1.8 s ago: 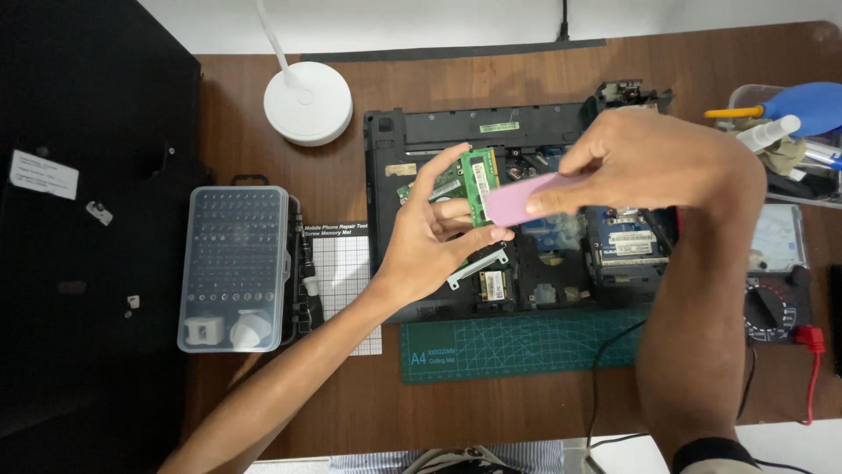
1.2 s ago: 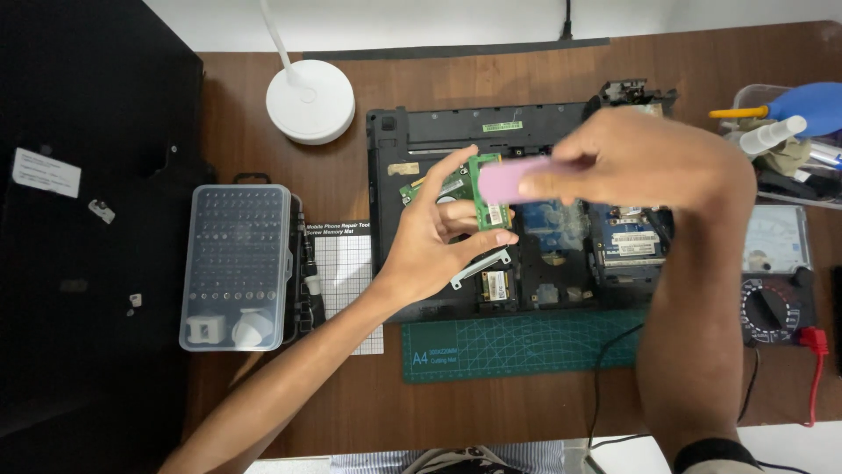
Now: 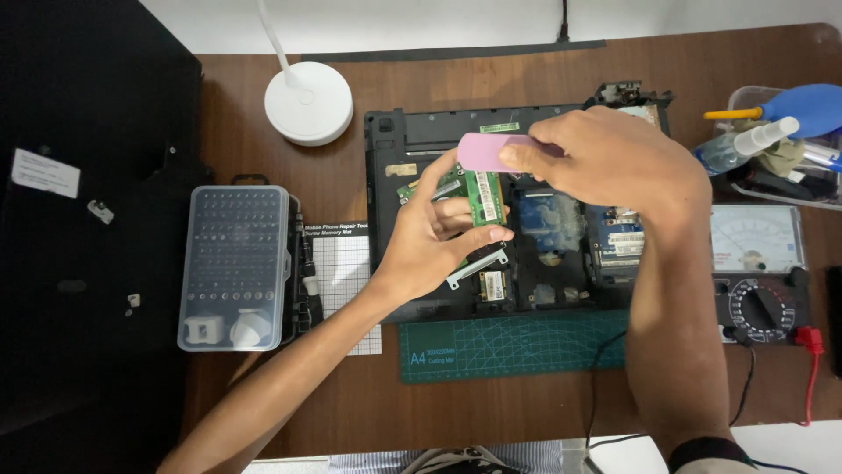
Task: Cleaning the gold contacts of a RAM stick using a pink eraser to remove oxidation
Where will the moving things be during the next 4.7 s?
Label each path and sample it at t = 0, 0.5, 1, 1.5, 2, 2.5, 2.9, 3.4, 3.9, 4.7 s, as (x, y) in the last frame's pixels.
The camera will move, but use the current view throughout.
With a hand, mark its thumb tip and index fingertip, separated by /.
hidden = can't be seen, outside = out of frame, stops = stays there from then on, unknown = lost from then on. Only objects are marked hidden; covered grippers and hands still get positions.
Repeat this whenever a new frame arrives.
green RAM stick: (484, 190) (488, 192) (483, 189) (481, 188) (483, 191) (483, 190) (481, 194) (468, 187) (457, 179) (472, 197)
pink cleaning brush: (504, 153) (510, 196) (509, 159) (511, 205) (502, 155) (500, 154) (498, 159) (504, 165) (515, 198) (495, 159)
left hand: (501, 235)/(466, 150) (504, 240)/(472, 149) (502, 233)/(466, 146) (502, 236)/(463, 146) (504, 235)/(466, 147) (466, 202)/(461, 144) (462, 199)/(461, 145) (461, 203)/(453, 135) (461, 197)/(453, 207) (473, 204)/(446, 219)
right hand: (510, 149)/(569, 181) (508, 198)/(587, 188) (506, 163)/(587, 174) (508, 217)/(579, 230) (499, 159)/(582, 169) (498, 159)/(574, 173) (494, 166)/(567, 179) (508, 172)/(566, 188) (507, 205)/(570, 218) (496, 153)/(542, 193)

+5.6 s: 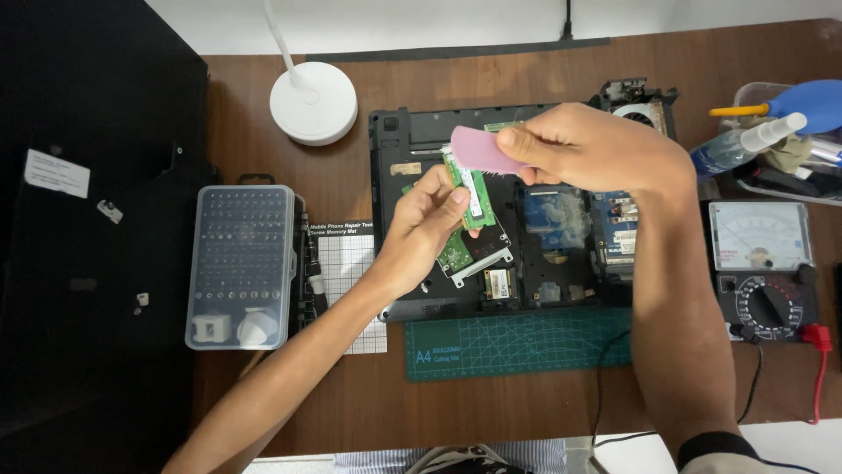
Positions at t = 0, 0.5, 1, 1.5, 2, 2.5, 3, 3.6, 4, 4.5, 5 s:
green RAM stick: (470, 190) (470, 191) (472, 183) (476, 186) (480, 195) (485, 194) (496, 202) (494, 197) (488, 191) stops
pink cleaning brush: (496, 153) (493, 157) (518, 144) (519, 144) (507, 159) (510, 163) (516, 163) (520, 166) (524, 176) (520, 176) (523, 154)
left hand: (467, 194)/(459, 208) (466, 194)/(456, 211) (474, 194)/(479, 187) (488, 207)/(480, 155) (490, 210)/(489, 162) (503, 232)/(468, 141) (508, 243)/(477, 154) (497, 238)/(477, 151) (493, 231)/(466, 149) (492, 229)/(465, 144) (491, 227)/(464, 143)
right hand: (499, 141)/(533, 191) (502, 154)/(531, 188) (520, 135)/(579, 170) (525, 135)/(565, 171) (507, 150)/(550, 187) (510, 150)/(554, 186) (516, 153)/(564, 189) (520, 157)/(565, 192) (519, 164)/(586, 193) (517, 164)/(572, 198) (526, 143)/(574, 185)

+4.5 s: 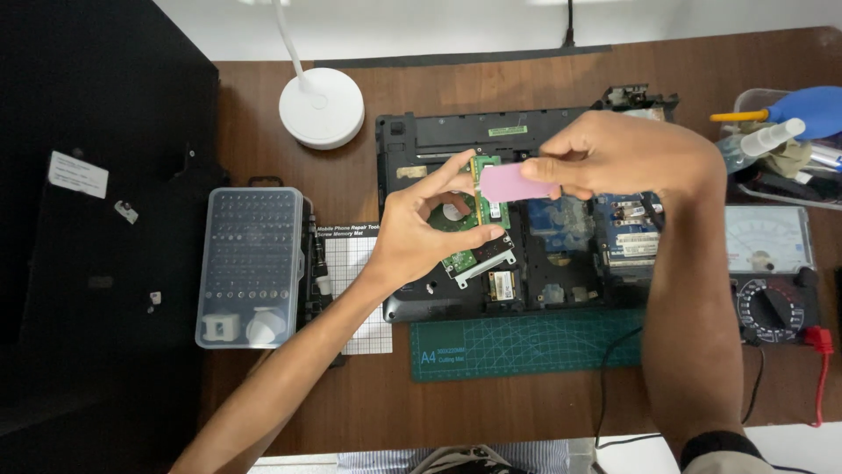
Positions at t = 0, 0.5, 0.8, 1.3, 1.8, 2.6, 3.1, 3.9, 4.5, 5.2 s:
green RAM stick: (491, 194) (490, 192) (490, 191) (486, 185) (482, 176) stops
pink cleaning brush: (525, 180) (528, 159) (524, 157) (521, 178) (517, 171) (514, 181) (518, 198) (512, 195) (525, 202) (514, 166)
left hand: (497, 232)/(471, 149) (496, 229)/(470, 148) (495, 228)/(467, 147) (492, 224)/(462, 143) (484, 219)/(449, 133) (471, 217)/(473, 155) (463, 211)/(471, 156) (466, 195)/(464, 155) (471, 197)/(463, 154) (472, 200)/(453, 137)
right hand: (522, 168)/(575, 202) (530, 148)/(577, 190) (530, 150)/(562, 184) (519, 167)/(580, 195) (523, 166)/(554, 193) (512, 170)/(564, 200) (515, 189)/(586, 204) (512, 186)/(561, 213) (533, 186)/(551, 203) (523, 162)/(544, 180)

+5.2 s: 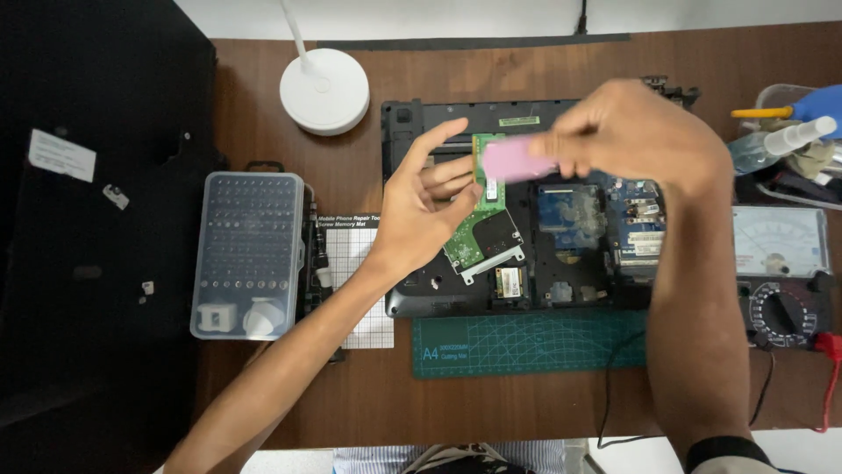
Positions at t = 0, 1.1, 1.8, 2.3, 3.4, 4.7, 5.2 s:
pink cleaning brush: (526, 157) (517, 151) (522, 152) (524, 155) (527, 144) (522, 132) (518, 155)
left hand: (482, 192)/(464, 125) (478, 190)/(467, 128) (483, 194)/(470, 128) (480, 191)/(466, 127) (480, 191)/(471, 132) (481, 193)/(483, 140) (478, 187)/(465, 127)
right hand: (536, 153)/(558, 173) (524, 146)/(532, 170) (534, 151)/(530, 161) (545, 153)/(529, 160) (545, 141)/(533, 148) (537, 130)/(522, 120) (529, 162)/(514, 152)

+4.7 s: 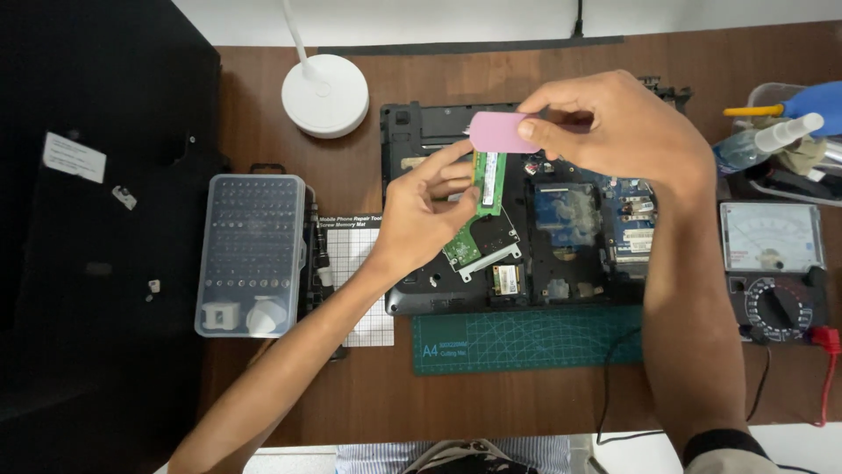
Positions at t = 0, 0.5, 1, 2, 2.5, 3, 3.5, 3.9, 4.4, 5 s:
pink cleaning brush: (516, 133) (512, 156) (523, 187) (512, 151) (512, 139) (516, 139) (520, 141) (519, 148) (520, 151) (519, 137)
left hand: (476, 192)/(478, 141) (474, 187)/(460, 129) (470, 183)/(462, 130) (466, 184)/(461, 132) (470, 186)/(464, 134) (472, 190)/(464, 136) (472, 192)/(468, 138) (475, 192)/(472, 138) stops
right hand: (529, 131)/(516, 122) (522, 162)/(509, 153) (531, 192)/(546, 194) (533, 154)/(533, 154) (527, 149)/(517, 138) (523, 146)/(485, 107) (516, 165)/(491, 121) (509, 175)/(498, 135) (512, 175)/(500, 138) (514, 159)/(500, 132)

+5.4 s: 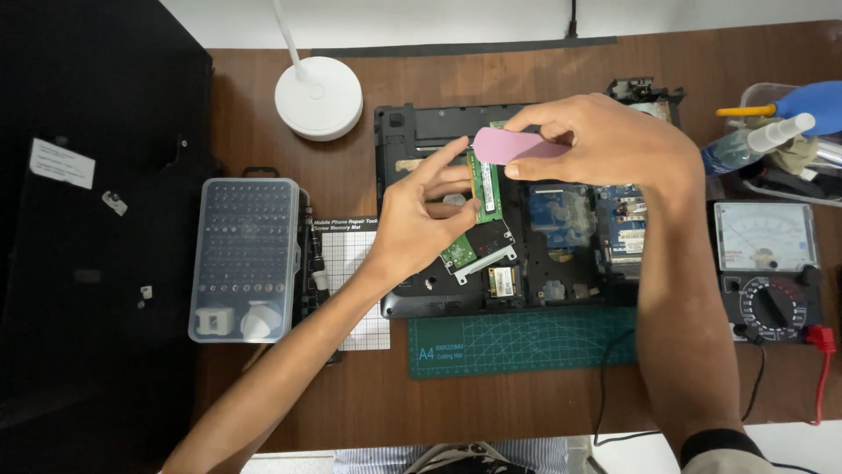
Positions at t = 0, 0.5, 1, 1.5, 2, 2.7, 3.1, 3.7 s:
pink cleaning brush: (517, 147) (518, 139) (501, 148) (503, 151) (506, 136) (520, 147) (514, 173) (510, 152)
left hand: (478, 204)/(466, 140) (475, 195)/(471, 142) (472, 189)/(475, 167) (495, 210)/(490, 181) (493, 234)/(473, 133) (497, 225)/(464, 132) stops
right hand: (510, 172)/(500, 143) (503, 170)/(512, 150) (501, 178)/(519, 166) (505, 176)/(516, 177) (507, 162)/(517, 164) (517, 163)/(516, 137) (516, 190)/(522, 186) (505, 166)/(517, 157)

